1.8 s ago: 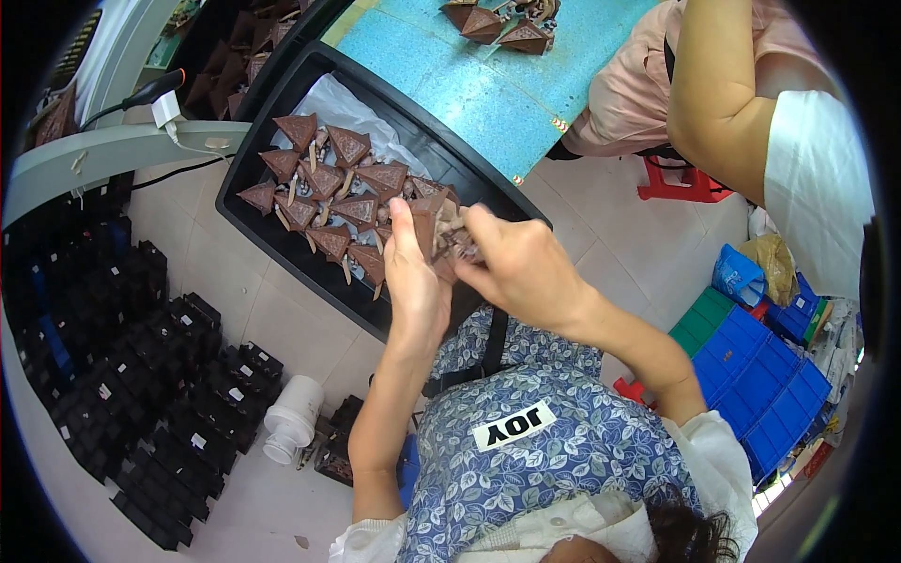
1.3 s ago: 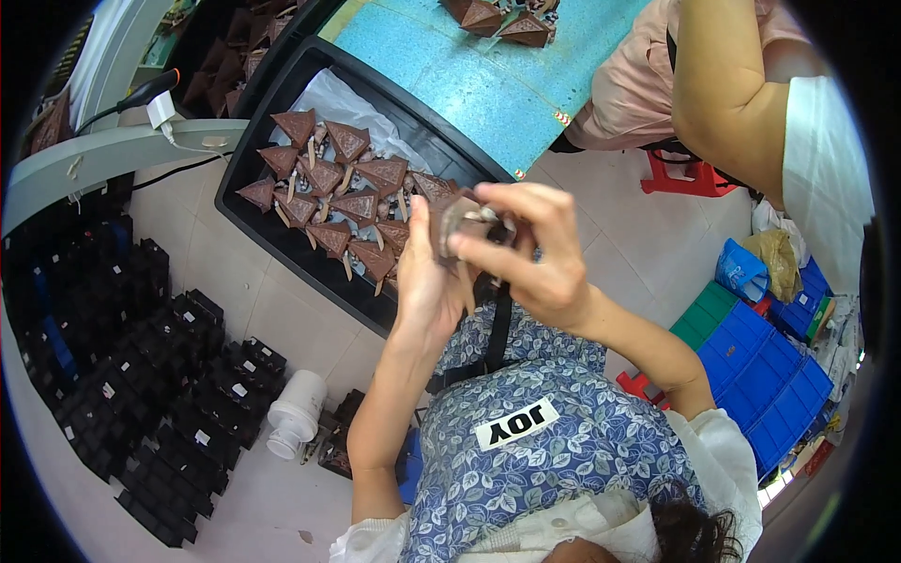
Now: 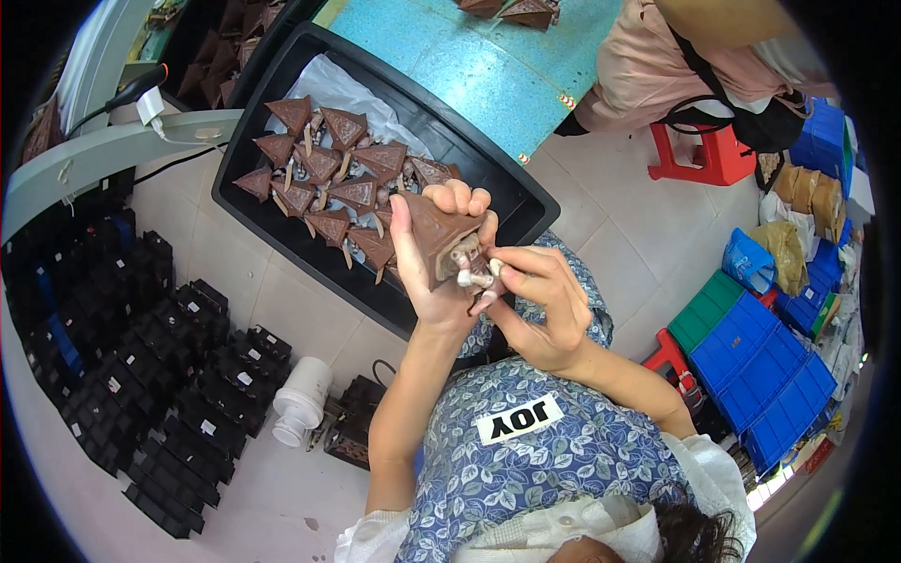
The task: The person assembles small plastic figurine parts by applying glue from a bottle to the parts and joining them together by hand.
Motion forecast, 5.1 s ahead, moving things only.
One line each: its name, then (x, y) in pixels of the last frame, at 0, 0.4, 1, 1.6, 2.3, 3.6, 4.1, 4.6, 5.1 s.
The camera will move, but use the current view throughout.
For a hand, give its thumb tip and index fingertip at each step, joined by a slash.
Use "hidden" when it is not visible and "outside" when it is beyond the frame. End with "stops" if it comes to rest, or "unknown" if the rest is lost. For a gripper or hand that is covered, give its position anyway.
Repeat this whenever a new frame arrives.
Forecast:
brown pyramid-headed figurine: (450, 245) (488, 213) (483, 218) (470, 224) stops
brown pyramid-headed figurine: (481, 6) (481, 6) (481, 6) outside (400, 146) (394, 130) (325, 65) stops
brown pyramid-headed figurine: outside outside outside outside outside outside outside (396, 102) (384, 176)
left hand: (386, 199)/(448, 205) (469, 246)/(464, 220) (485, 261)/(494, 250) (412, 129)/(367, 110) (328, 135)/(390, 78) (350, 119)/(394, 109) (332, 62)/(313, 79) (345, 89)/(403, 68) (339, 147)/(369, 135)
right hand: (485, 292)/(505, 264) (513, 220)/(513, 211) (522, 216)/(513, 197) (480, 21)/outside (442, 124)/(428, 121) (410, 141)/(418, 133) outside (444, 115)/(423, 75) (426, 216)/(416, 181)

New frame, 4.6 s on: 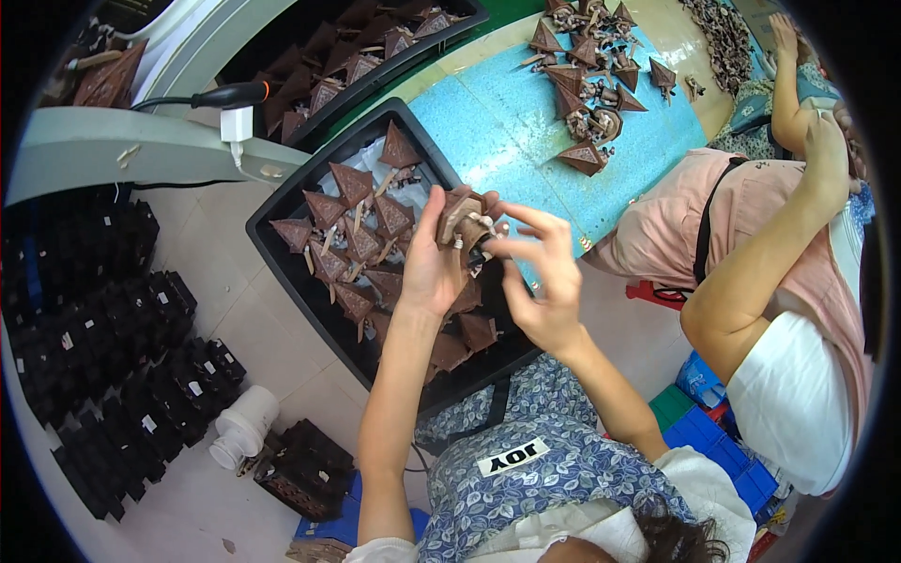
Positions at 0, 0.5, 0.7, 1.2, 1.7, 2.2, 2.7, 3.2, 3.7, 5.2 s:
brown pyramid-headed figurine: (466, 225) (442, 291) (442, 299) (418, 176) (426, 194) stops
brown pyramid-headed figurine: (583, 158) (583, 158) (583, 158) (583, 158) (551, 163) (484, 176) (502, 254) (470, 310) (468, 323) hidden
brown pyramid-headed figurine: (604, 125) (604, 125) (604, 125) (604, 125) (604, 125) (604, 125) (604, 125) (604, 125) hidden (586, 103)
left hand: (421, 189)/(476, 189) (406, 248)/(443, 254) (411, 255)/(443, 262) (397, 145)/(383, 155) (436, 191)/(409, 173) (485, 248)/(470, 229) (437, 242)/(493, 232) (442, 254)/(474, 278) (453, 271)/(486, 289) (476, 275)/(474, 234)
right hand: (507, 258)/(509, 226) (472, 339)/(480, 316) (465, 348)/(480, 326) (539, 235)/(550, 226) (564, 165)/(566, 173) (478, 192)/(490, 146) (510, 280)/(523, 248) (504, 390)/(509, 381) (474, 380)/(499, 350) (577, 115)/(611, 94)

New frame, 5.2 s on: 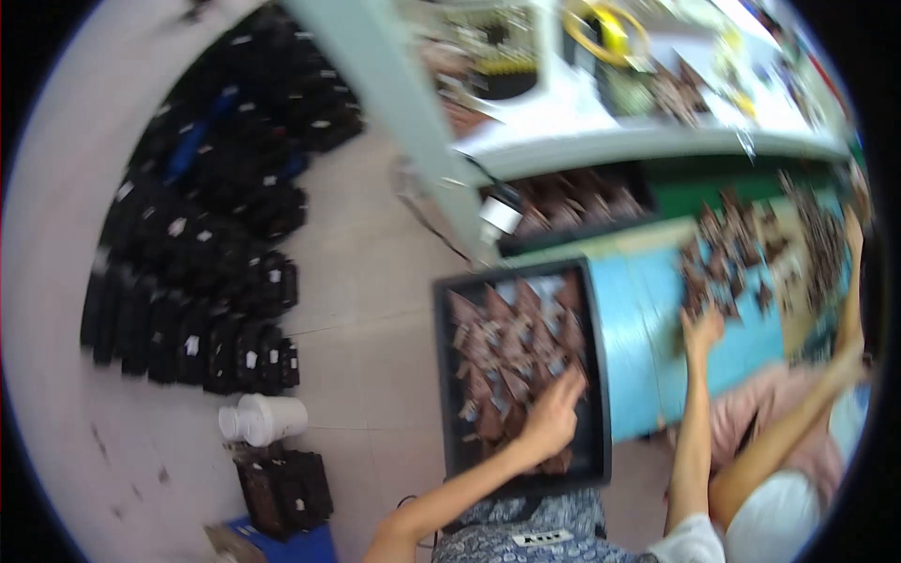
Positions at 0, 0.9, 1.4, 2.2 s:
brown pyramid-headed figurine: (697, 304) (581, 421) (577, 436) (574, 411)
left hand: (571, 409)/(584, 378) (564, 377)/(611, 399) (569, 389)/(586, 409) (561, 436)/(566, 405)
right hand: (687, 313)/(717, 300) (591, 444)/(593, 437) (567, 473)/(588, 466) (571, 440)/(575, 436)

